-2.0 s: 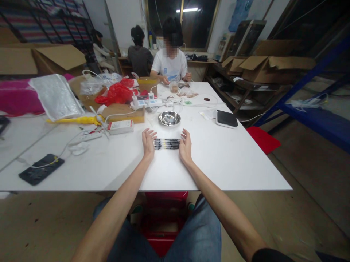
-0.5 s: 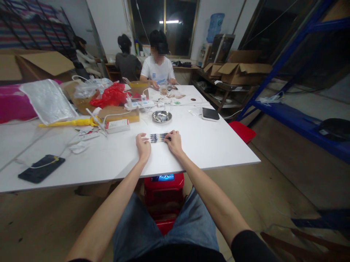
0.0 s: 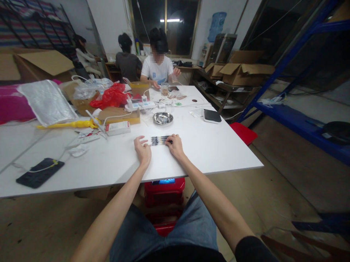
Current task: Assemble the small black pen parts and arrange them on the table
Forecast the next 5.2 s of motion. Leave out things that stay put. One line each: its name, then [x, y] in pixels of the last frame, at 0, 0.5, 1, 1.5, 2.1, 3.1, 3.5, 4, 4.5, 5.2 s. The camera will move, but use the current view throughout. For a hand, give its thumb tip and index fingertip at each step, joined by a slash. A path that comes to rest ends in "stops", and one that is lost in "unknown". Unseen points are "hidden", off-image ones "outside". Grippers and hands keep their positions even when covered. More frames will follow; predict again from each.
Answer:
left hand: [147, 146]/[144, 138] [149, 145]/[145, 138] [155, 147]/[160, 141] [165, 135]/[165, 136] [160, 137]/[163, 138] [159, 138]/[161, 140] [159, 139]/[161, 139] [162, 136]/[165, 137] [164, 137]/[165, 136] [160, 135]/[161, 136]
right hand: [166, 142]/[165, 143] [167, 142]/[166, 144] [164, 143]/[164, 143] [165, 134]/[164, 135] [166, 134]/[163, 135] [166, 137]/[165, 138] [168, 137]/[165, 138] [166, 137]/[164, 137] [171, 136]/[166, 136] [171, 134]/[170, 136]

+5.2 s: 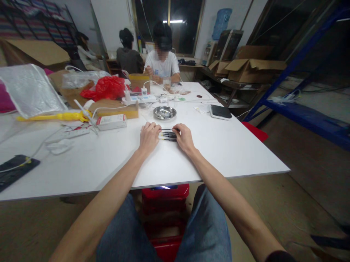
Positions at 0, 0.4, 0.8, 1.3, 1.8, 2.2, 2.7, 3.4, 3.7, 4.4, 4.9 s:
black pen barrel: [175, 131] [181, 130] hidden hidden hidden [184, 128] [179, 147] [179, 147] [177, 144] stops
clear pen grip with black tip: hidden hidden hidden hidden hidden hidden [158, 154] [164, 158] [165, 158] [162, 157] [160, 157]
pen ink refill: [166, 130] [164, 128] [165, 128] [166, 127] [169, 130] [177, 129] [173, 151] stops
left hand: [160, 130]/[161, 132] [158, 130]/[159, 133] [162, 130]/[162, 133] [162, 130]/[163, 133] [168, 131]/[167, 136] [173, 131]/[171, 133] [164, 136]/[165, 135] [165, 142]/[166, 139] [165, 144]/[166, 141] [165, 143]/[164, 145] [166, 141]/[165, 144]
right hand: [174, 129]/[172, 132] [177, 125]/[178, 132] [168, 128]/[174, 137] [173, 125]/[173, 134] [170, 127]/[169, 130] [179, 120]/[178, 127] [170, 147]/[173, 152] [171, 145]/[170, 148] [169, 144]/[168, 145] [169, 144]/[166, 147] [168, 148]/[168, 150]

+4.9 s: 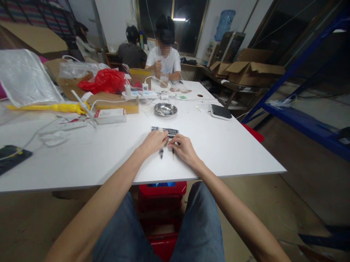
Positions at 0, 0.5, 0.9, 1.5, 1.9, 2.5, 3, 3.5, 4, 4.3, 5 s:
left hand: [166, 138]/[165, 141] [167, 137]/[165, 138] [167, 134]/[166, 135] [163, 132]/[162, 133] [165, 132]/[165, 133] [166, 134]/[165, 134] [165, 130]/[165, 133] [159, 131]/[160, 134] [161, 131]/[161, 134] stops
right hand: [169, 144]/[168, 147] [178, 139]/[171, 135] [179, 144]/[171, 139] [182, 133]/[178, 132] [171, 129]/[174, 131] [172, 135]/[175, 135] [174, 127]/[173, 134] [170, 129]/[168, 132] [167, 132]/[165, 130] stops

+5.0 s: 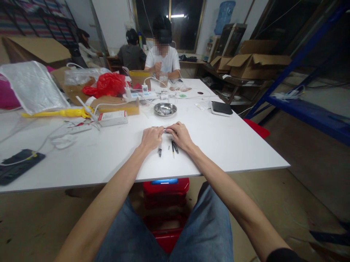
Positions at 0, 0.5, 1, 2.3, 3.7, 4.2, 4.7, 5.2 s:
black pen barrel: [169, 130] [171, 129] [171, 129] [175, 132] [179, 147] stops
pen ink refill: hidden hidden hidden [163, 126] [167, 125] [174, 125] [174, 134] [169, 143]
left hand: [162, 131]/[162, 134] [162, 130]/[166, 130] [165, 131]/[168, 130] [155, 126]/[156, 131] [161, 126]/[162, 130] [158, 125]/[158, 126] [160, 131]/[161, 131] [160, 133]/[162, 134]
right hand: [167, 130]/[166, 131] [173, 130]/[168, 130] [169, 131]/[167, 131] [169, 135]/[167, 135] [167, 123]/[166, 125] [175, 122]/[177, 113] [171, 123]/[172, 131] [166, 131]/[169, 139]

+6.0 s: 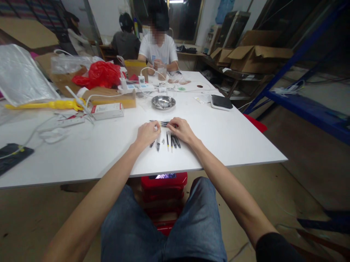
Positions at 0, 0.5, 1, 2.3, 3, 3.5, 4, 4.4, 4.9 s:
black pen barrel: hidden [173, 123] [169, 122] [167, 122] [167, 123] [166, 122] [170, 122] [177, 120] [175, 123]
left hand: [159, 129]/[160, 130] [158, 122]/[161, 120] [162, 120]/[162, 122] [159, 122]/[158, 124] [159, 122]/[158, 125] [160, 122]/[161, 123] [160, 122]/[159, 125] [154, 120]/[155, 124] [154, 120]/[155, 124]
right hand: [168, 126]/[168, 130] [173, 124]/[171, 124] [168, 119]/[169, 127] [165, 122]/[162, 123] [165, 122]/[163, 124] [167, 123]/[161, 122] [167, 121]/[165, 123] [173, 118]/[171, 120] [166, 125]/[165, 128]

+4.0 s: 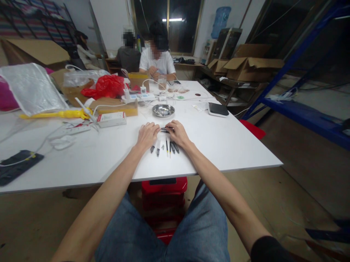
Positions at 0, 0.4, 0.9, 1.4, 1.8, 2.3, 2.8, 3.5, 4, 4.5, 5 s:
black pen barrel: [170, 129] [176, 127] [174, 130] [173, 132] [172, 132] [171, 132] [170, 135] [171, 137] [178, 133] [178, 144] hidden
right hand: [167, 128]/[165, 130] [172, 126]/[171, 127] [165, 132]/[165, 134] [163, 137]/[166, 136] [164, 137]/[165, 136] [163, 138]/[165, 137] [161, 143]/[163, 142] [163, 144]/[164, 144] [178, 137]/[176, 137] [174, 135]/[175, 140] [160, 155]/[161, 153]

